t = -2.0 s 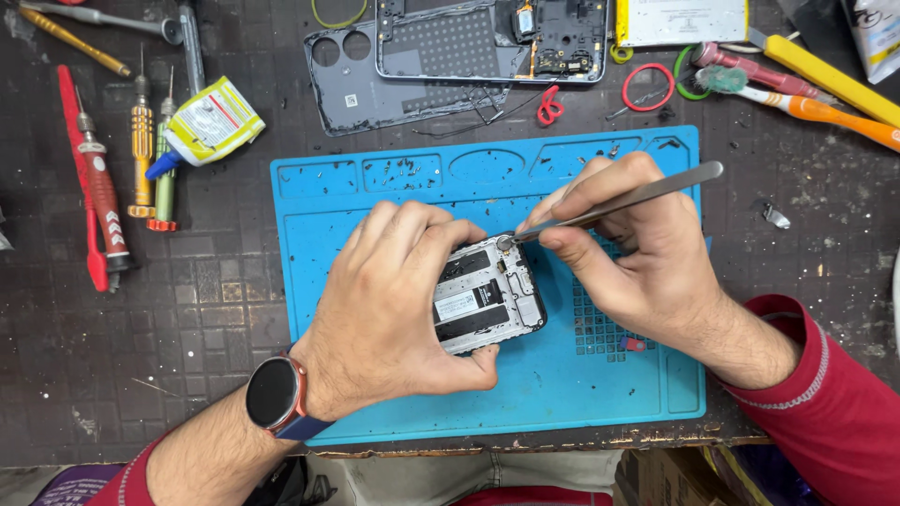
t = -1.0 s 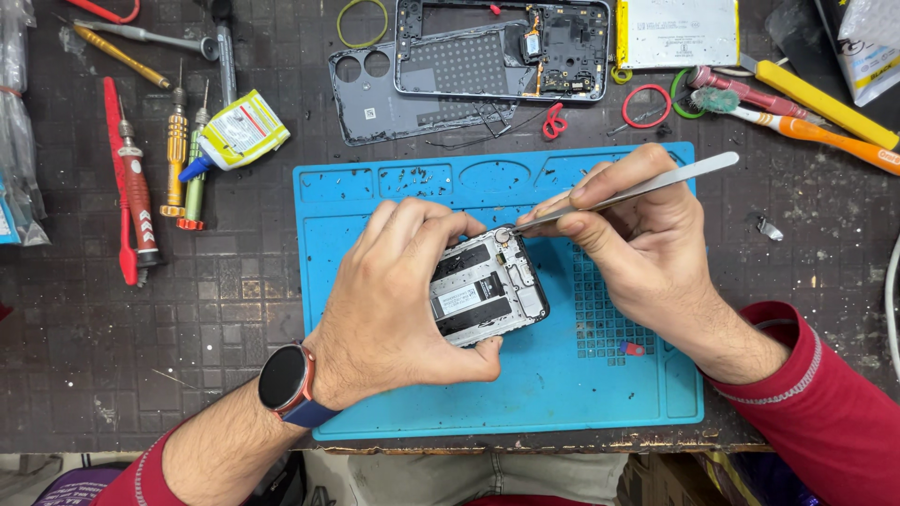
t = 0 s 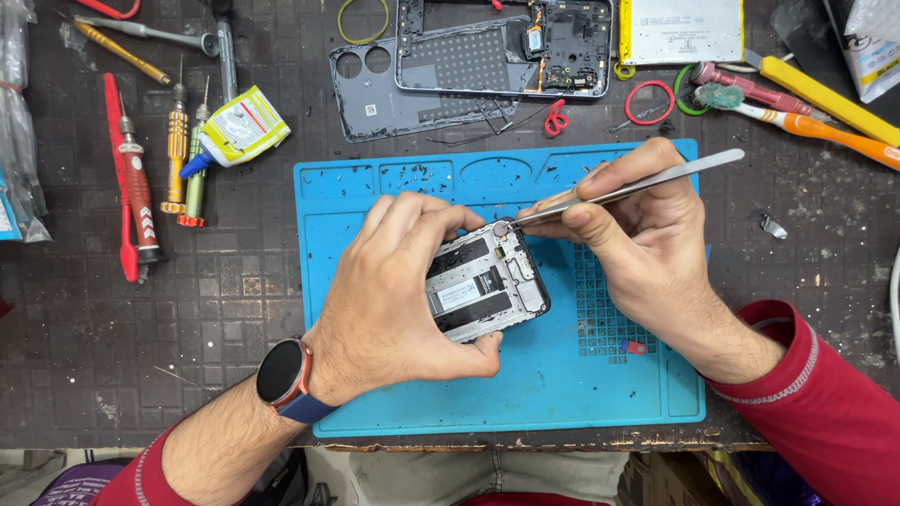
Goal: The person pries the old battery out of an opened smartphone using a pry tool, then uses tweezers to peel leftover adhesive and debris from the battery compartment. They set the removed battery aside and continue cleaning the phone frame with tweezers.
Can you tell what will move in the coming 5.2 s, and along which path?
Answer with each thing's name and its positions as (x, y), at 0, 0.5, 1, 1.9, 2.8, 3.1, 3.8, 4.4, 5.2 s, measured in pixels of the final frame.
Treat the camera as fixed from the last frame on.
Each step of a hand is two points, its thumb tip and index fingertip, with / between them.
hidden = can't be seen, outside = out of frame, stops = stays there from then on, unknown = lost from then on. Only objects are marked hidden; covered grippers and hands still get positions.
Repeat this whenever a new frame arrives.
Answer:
silver phone display frame: (465, 290) (464, 286) (464, 287) (467, 289) (467, 288) (468, 292) (471, 291) (493, 300) (493, 300)
flat steel tweezers: (629, 187) (634, 214) (629, 197) (618, 185) (621, 178) (623, 176) (633, 173) (623, 194) (615, 217)
small round silver vibration motor: (502, 229) (502, 229) (502, 229) (505, 227) (517, 218) (520, 211) (534, 206) (503, 232) (487, 253)
left hand: (486, 333)/(470, 226) (485, 331)/(468, 223) (486, 333)/(468, 221) (488, 334)/(472, 222) (495, 334)/(479, 220) (494, 335)/(479, 222) (493, 335)/(480, 228) (499, 283)/(482, 231) (481, 270)/(475, 253)
right hand: (573, 210)/(598, 189) (564, 230)/(589, 212) (570, 217)/(595, 197) (584, 196)/(582, 193) (602, 182)/(594, 184) (607, 177)/(602, 180) (624, 175)/(619, 187) (596, 198)/(600, 207) (576, 227)/(594, 226)

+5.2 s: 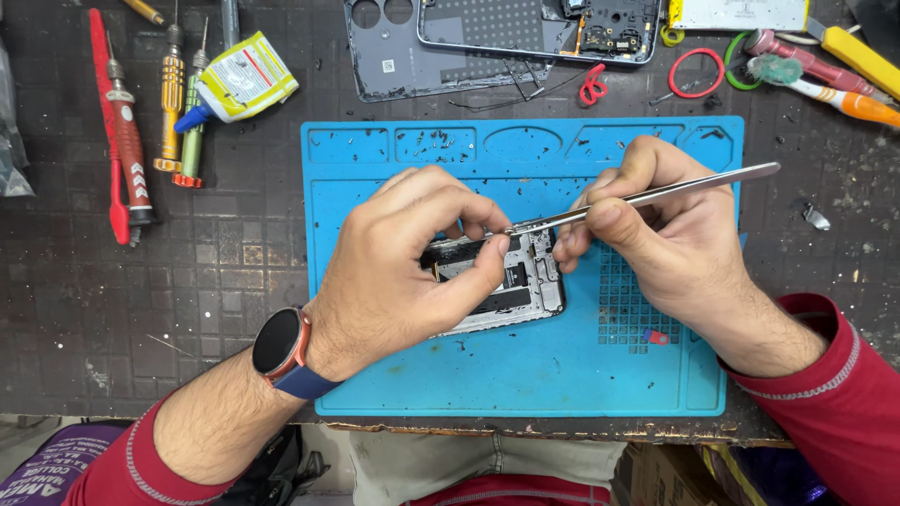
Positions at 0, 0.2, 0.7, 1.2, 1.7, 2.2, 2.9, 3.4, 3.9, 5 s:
silver phone display frame: (509, 281) (509, 281) (509, 281) (509, 281) (482, 281) stops
flat steel tweezers: (644, 198) (657, 194) (782, 74) (777, 77) (685, 120) (648, 150) (646, 149) (641, 147) (644, 150) (658, 170)
left hand: (497, 249)/(493, 231) (500, 248)/(492, 227) (513, 267)/(507, 231) (520, 287)/(510, 235) (515, 340)/(511, 224) (513, 343)/(509, 221) (513, 340)/(512, 225) stops
right hand: (602, 208)/(618, 208) (616, 199)/(634, 199) (722, 83)/(741, 63) (713, 79)/(743, 50) (633, 161)/(646, 129) (596, 196)/(608, 170) (596, 195)/(600, 179) (595, 187)/(598, 169) (595, 194)/(600, 175) (584, 203)/(612, 179)

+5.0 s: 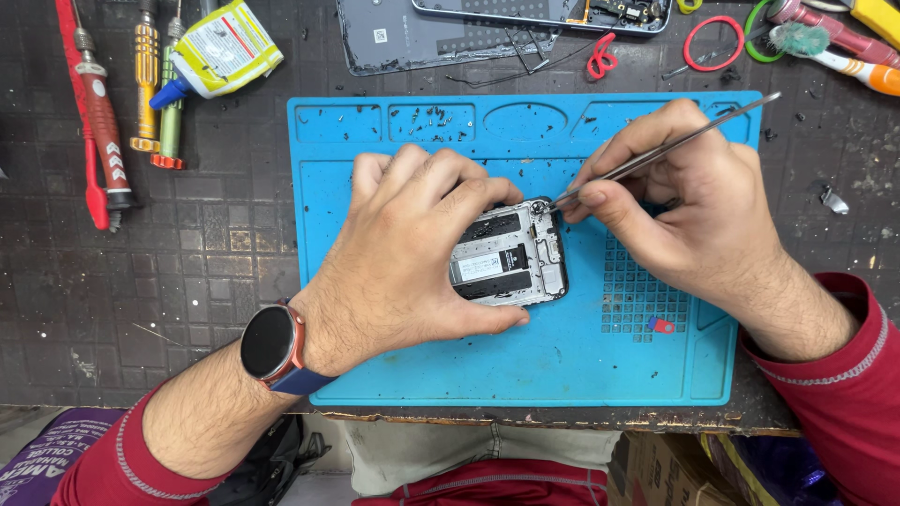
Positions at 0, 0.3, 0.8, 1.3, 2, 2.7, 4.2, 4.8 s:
silver phone display frame: (480, 263) (479, 262) (476, 255) (475, 256) (474, 249) (479, 265) (496, 291) (505, 294)
flat steel tweezers: (665, 150) (662, 159) (645, 252) (649, 242) (613, 274) (648, 213) (626, 182) (632, 175)
left hand: (511, 323)/(510, 202) (511, 322)/(510, 201) (511, 314)/(506, 189) (510, 314)/(506, 190) (507, 300)/(494, 182) (543, 305)/(487, 174) (507, 224)/(509, 198) (505, 224)/(521, 195)
right hand: (586, 186)/(616, 160) (585, 196)/(620, 164) (569, 230)/(608, 218) (566, 231)/(610, 212) (560, 253)/(599, 252) (592, 208)/(635, 216) (587, 174)/(584, 194) (615, 159)/(604, 187)

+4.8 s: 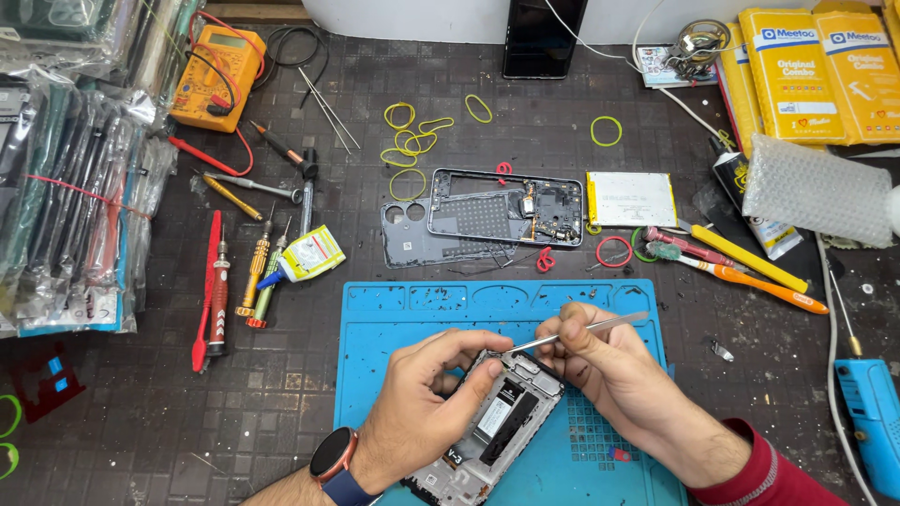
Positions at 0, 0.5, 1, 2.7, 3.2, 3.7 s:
silver phone display frame: (492, 424) (481, 412) (502, 348) (639, 171) stops
flat steel tweezers: (574, 333) (608, 326) (568, 327) (707, 176) stops
left hand: (493, 370)/(504, 347) (475, 345)/(481, 322) (435, 316)/(440, 283) (431, 309)/(446, 312) (428, 310)/(443, 312) (429, 324)/(441, 319)
right hand: (572, 320)/(570, 341) (604, 294)/(591, 329) (546, 350)/(534, 354) unknown

